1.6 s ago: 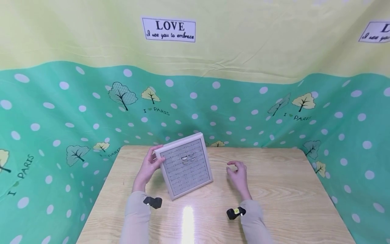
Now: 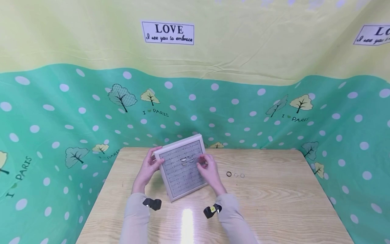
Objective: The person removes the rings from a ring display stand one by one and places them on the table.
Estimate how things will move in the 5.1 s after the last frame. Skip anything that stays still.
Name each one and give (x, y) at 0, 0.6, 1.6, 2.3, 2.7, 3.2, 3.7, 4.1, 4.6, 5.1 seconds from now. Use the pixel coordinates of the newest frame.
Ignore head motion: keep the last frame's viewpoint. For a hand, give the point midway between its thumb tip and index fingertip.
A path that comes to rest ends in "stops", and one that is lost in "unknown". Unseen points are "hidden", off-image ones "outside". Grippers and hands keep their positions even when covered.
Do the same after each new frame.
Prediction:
wide silver ring: (183, 160) (183, 160) (182, 160) (183, 160) (183, 160) (184, 162) (188, 163) (194, 165) (200, 167) (208, 169)
right hand: (195, 162) (187, 162) (180, 161) (180, 163) (181, 164) (182, 165) (187, 166) (192, 168) (199, 170) (207, 172)

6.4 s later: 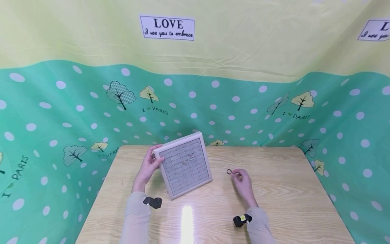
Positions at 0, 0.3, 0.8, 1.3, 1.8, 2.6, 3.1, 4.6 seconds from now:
wide silver ring: (232, 173) (236, 174) (243, 175) (246, 173) (248, 173) (249, 174) hidden (248, 174)
right hand: (231, 175) (235, 177) (243, 177) (246, 175) (248, 176) (248, 176) (242, 173) (205, 167)

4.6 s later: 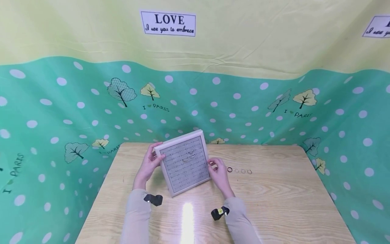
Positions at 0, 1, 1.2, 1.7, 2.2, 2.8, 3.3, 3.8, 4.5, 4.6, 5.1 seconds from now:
thin silver ring: (190, 153) (190, 153) (190, 153) (190, 154) (190, 153) (191, 154) (191, 157) (195, 161) (205, 166) (207, 167) (218, 170)
right hand: (206, 165) (195, 156) (193, 156) (189, 155) (187, 154) (189, 156) (189, 159) (193, 163) (203, 168) (205, 168) (217, 173)

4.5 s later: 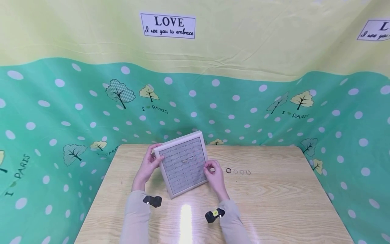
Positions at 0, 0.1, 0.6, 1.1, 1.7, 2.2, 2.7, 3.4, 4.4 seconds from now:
thin silver ring: (204, 167) (206, 167) (217, 171) (227, 175) (229, 177) (228, 177) (229, 177) hidden (228, 176)
right hand: (202, 169) (204, 169) (216, 173) (226, 179) (228, 179) (227, 180) (228, 180) (225, 172) (204, 165)

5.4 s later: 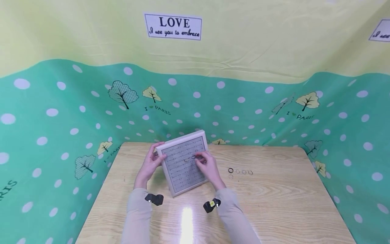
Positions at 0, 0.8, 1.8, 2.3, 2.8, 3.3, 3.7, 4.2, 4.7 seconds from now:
silver ring with ornament: (194, 157) (193, 157) (195, 161) (201, 160) (208, 161) (219, 165) (226, 168) (232, 171) (235, 176)
right hand: (192, 159) (190, 159) (194, 163) (199, 163) (207, 164) (217, 166) (224, 169) (230, 172) (234, 177)

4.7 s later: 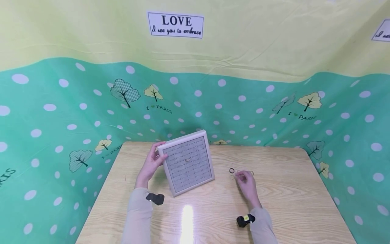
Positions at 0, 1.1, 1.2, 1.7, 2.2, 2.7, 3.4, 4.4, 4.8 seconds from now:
right hand: (235, 177) (238, 181) (238, 182) (236, 180) (220, 177) (205, 175) (189, 165) (185, 162) (186, 164)

